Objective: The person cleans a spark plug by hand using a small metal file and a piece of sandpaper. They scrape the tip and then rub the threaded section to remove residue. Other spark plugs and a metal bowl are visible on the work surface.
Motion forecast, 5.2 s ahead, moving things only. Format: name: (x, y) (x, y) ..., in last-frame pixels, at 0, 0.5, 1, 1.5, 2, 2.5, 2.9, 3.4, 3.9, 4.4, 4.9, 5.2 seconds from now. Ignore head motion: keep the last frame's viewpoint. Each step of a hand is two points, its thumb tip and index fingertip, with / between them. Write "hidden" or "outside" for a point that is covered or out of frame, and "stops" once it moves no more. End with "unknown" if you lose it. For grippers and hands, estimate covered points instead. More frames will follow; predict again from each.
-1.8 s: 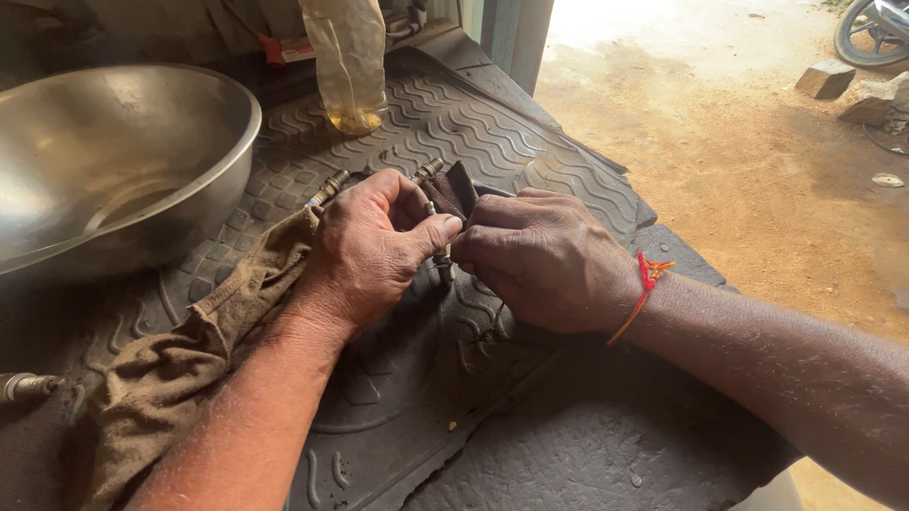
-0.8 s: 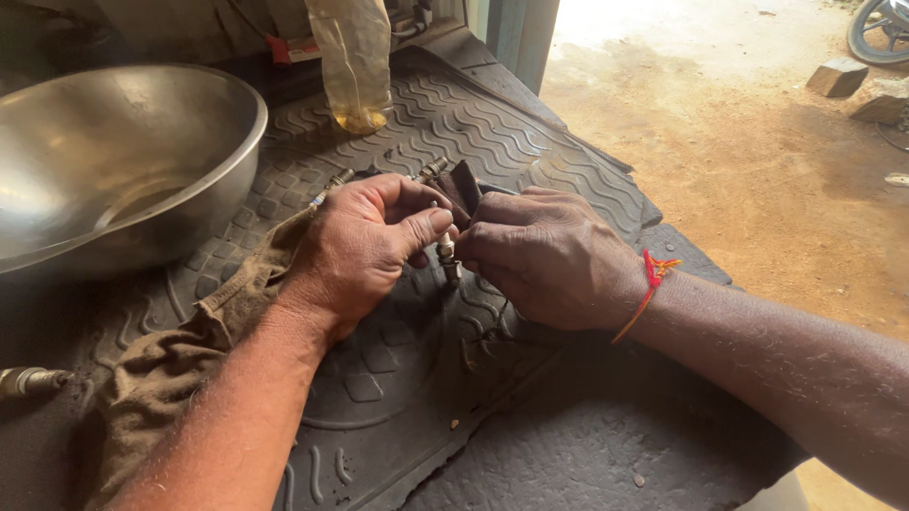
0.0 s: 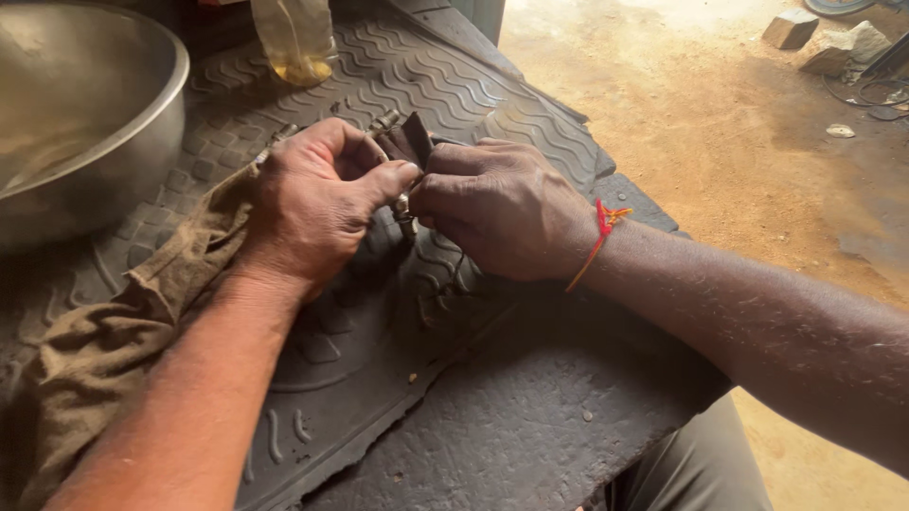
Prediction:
left hand: (410, 173)/(393, 172) (410, 174)/(384, 175) (414, 177)/(381, 182) (420, 178)/(382, 186) (422, 177)/(383, 183) (426, 177)/(384, 182) (424, 178)/(393, 166) (398, 182)/(411, 177) (402, 181)/(415, 175) (425, 175)/(404, 183) (418, 170)/(386, 185) (416, 169)/(387, 185)
right hand: (425, 224)/(417, 208) (446, 205)/(448, 197) (450, 218)/(445, 207) (450, 219)/(444, 216) (444, 225)/(439, 213) (427, 236)/(410, 213) (447, 212)/(445, 203) (444, 223)/(443, 214) (443, 222)/(444, 213) (442, 230)/(437, 221) (447, 205)/(458, 198) (446, 203)/(443, 198)

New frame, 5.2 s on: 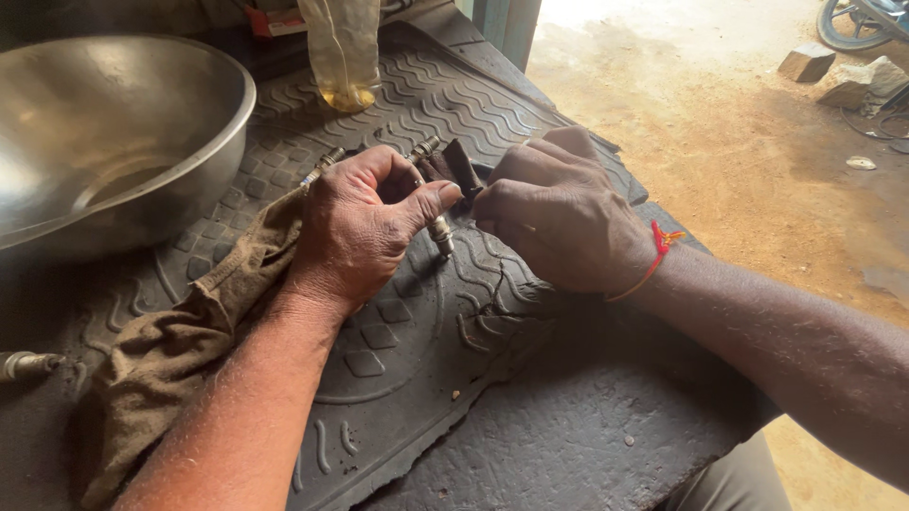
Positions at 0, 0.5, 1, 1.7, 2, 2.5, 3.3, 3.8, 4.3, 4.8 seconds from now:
left hand: (455, 191)/(426, 205) (454, 189)/(424, 204) (453, 187)/(419, 203) (459, 187)/(421, 202) (450, 196)/(445, 188) (454, 200)/(452, 191) (464, 195)/(435, 202) (455, 188)/(442, 199) (445, 189)/(444, 197) (455, 190)/(436, 202)
right hand: (483, 224)/(481, 220) (484, 225)/(480, 221) (480, 227)/(479, 220) (463, 239)/(457, 230) (465, 245)/(458, 229) (485, 224)/(489, 216) (466, 240)/(464, 235) (483, 229)/(494, 220) (484, 230)/(493, 224) (482, 232)/(482, 227)

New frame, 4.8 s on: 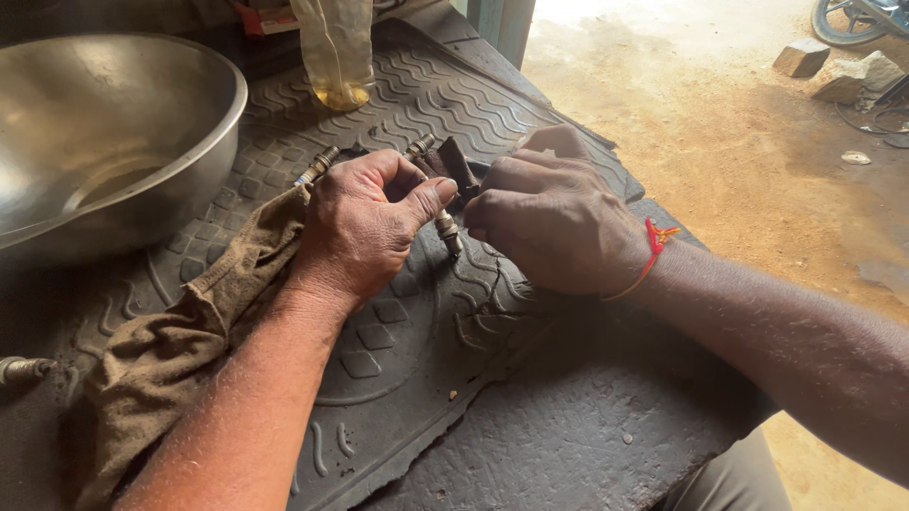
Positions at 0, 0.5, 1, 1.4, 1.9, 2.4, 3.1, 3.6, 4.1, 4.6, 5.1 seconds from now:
left hand: (450, 189)/(431, 202) (449, 179)/(423, 199) (451, 184)/(418, 204) (455, 182)/(424, 203) (452, 196)/(449, 184) (455, 195)/(445, 184) (453, 196)/(441, 189) (461, 194)/(435, 193) (462, 194)/(438, 182) (464, 196)/(439, 189) (455, 193)/(447, 193)
right hand: (478, 231)/(477, 226) (470, 243)/(476, 244) (483, 228)/(489, 224) (472, 236)/(475, 224) (474, 235)/(471, 220) (492, 221)/(495, 220) (489, 228)/(493, 225) (482, 236)/(457, 223) (497, 222)/(502, 222) (487, 228)/(490, 222) (490, 229)/(494, 226)

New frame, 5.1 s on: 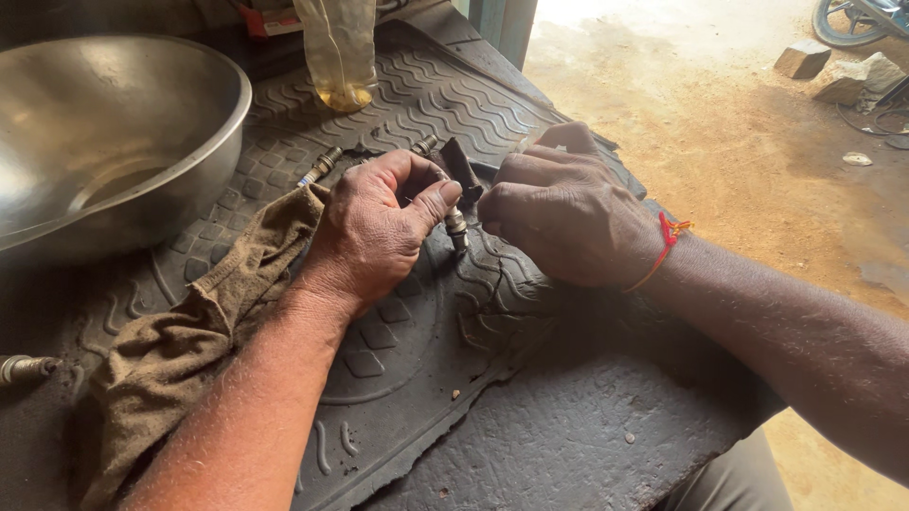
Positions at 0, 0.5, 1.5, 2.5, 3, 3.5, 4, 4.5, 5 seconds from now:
spark plug with white insulator: (453, 220) (454, 225) (444, 224) (455, 229) (452, 224) (450, 222) (451, 224) (452, 212) (369, 183)
small flat metal file: hidden hidden hidden hidden hidden hidden (484, 199) (483, 231) (482, 264)
left hand: (456, 192)/(448, 193) (463, 189)/(438, 194) (455, 188)/(431, 194) (459, 195)/(436, 182) (455, 197)/(455, 189) (455, 196)/(455, 188) (458, 195)/(450, 189) (460, 179)/(442, 191) (339, 133)/(342, 152)
right hand: (490, 229)/(494, 226) (474, 241)/(471, 243) (485, 229)/(484, 224) (468, 236)/(453, 224) (495, 241)/(497, 244) (493, 224)/(494, 221) (483, 235)/(486, 229) (477, 271)/(481, 265) (442, 226)/(445, 225)

